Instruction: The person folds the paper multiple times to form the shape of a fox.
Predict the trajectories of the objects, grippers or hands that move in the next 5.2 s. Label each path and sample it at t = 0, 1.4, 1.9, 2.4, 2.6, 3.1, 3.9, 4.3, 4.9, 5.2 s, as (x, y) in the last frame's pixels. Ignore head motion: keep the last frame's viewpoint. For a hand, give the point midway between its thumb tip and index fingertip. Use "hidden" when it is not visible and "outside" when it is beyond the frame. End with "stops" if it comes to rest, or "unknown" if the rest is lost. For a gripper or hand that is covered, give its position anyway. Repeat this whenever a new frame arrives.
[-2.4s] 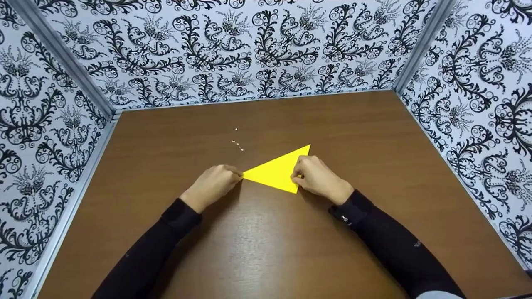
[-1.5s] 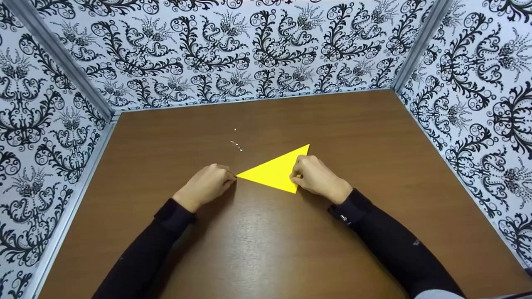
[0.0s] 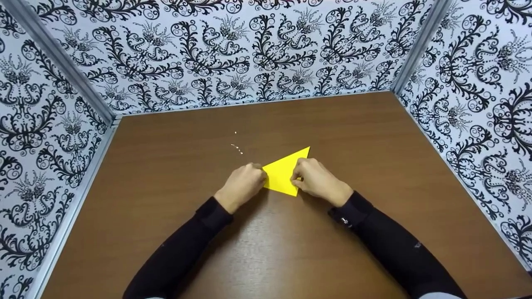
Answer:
yellow origami paper: (281, 174) (281, 174) (281, 174) (281, 174) (281, 173) (281, 174) (281, 172) (281, 170) (278, 162) (274, 154)
left hand: (265, 182) (265, 183) (263, 183) (263, 183) (264, 182) (264, 182) (263, 184) (262, 181) (263, 159) (262, 147)
right hand: (295, 184) (297, 157) (300, 155) (302, 154) (302, 154) (303, 151) (305, 149) (303, 148) (303, 141) (303, 136)

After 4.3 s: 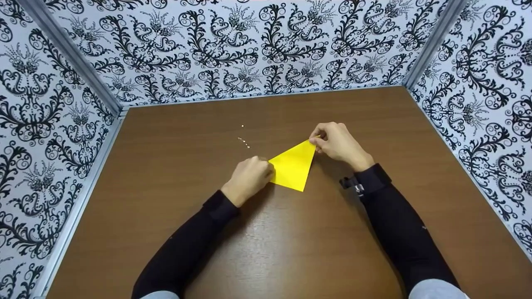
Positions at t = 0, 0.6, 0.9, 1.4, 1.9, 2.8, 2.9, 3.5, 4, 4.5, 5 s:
yellow origami paper: (289, 165) (286, 157) (283, 149) (281, 138) (277, 136) (280, 142) (282, 145) (284, 154) (284, 154) (283, 154) (280, 148)
left hand: (270, 176) (270, 153) (270, 141) (277, 131) (272, 132) (277, 137) (279, 139) (286, 144) (285, 146) (284, 145) (278, 141)
right hand: (312, 144) (312, 137) (313, 131) (313, 125) (312, 126) (305, 128) (301, 130) (288, 144) (288, 146) (289, 145) (297, 140)

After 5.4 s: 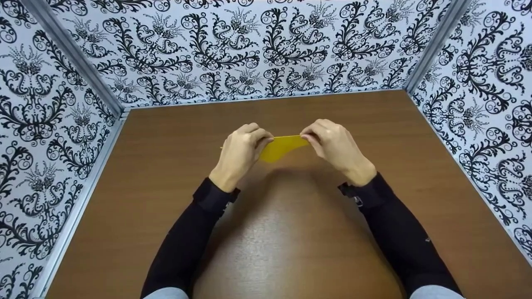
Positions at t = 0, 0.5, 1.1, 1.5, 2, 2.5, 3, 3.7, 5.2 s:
yellow origami paper: (277, 147) (272, 144) (267, 142) (271, 144) (278, 149) (281, 154) (284, 154) (285, 148) (293, 144)
left hand: (273, 141) (268, 138) (263, 135) (267, 138) (276, 144) (281, 147) (283, 146) (272, 141) (255, 130)
right hand: (303, 138) (311, 134) (321, 130) (316, 127) (297, 139) (289, 147) (290, 148) (296, 144) (306, 137)

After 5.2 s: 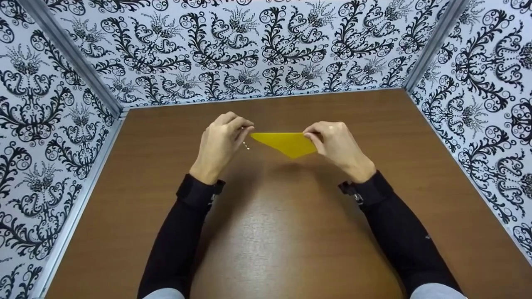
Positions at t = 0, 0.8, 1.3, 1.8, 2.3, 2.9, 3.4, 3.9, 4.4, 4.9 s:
yellow origami paper: (292, 143) (286, 158) (284, 165) (285, 174) stops
left hand: (254, 129) (269, 145) (265, 152) (264, 164) (269, 168) (274, 178) stops
right hand: (306, 136) (298, 147) (302, 151) (306, 161) (307, 163) (307, 162) (301, 163) (295, 187) (294, 198) (294, 199)

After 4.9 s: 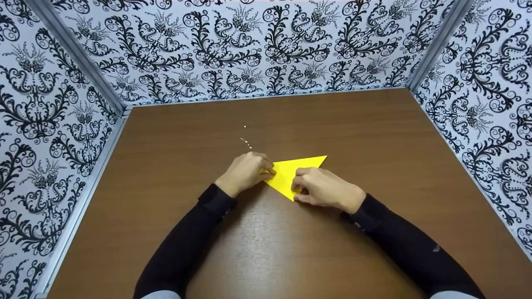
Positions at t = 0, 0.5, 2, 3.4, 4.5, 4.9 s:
right hand: (296, 198) (295, 199) (292, 196) (288, 169) (288, 163) (287, 165)

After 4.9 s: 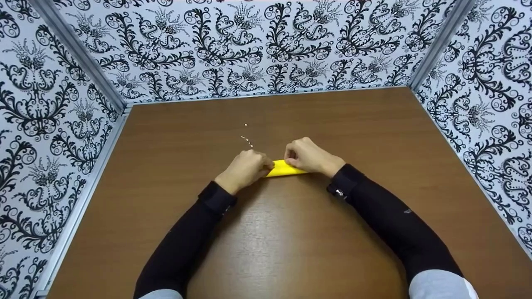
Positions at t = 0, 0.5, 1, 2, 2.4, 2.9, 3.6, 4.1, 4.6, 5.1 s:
left hand: (272, 173) (271, 172) (271, 172) (271, 172) (271, 173) (274, 168) (285, 171) (286, 174) stops

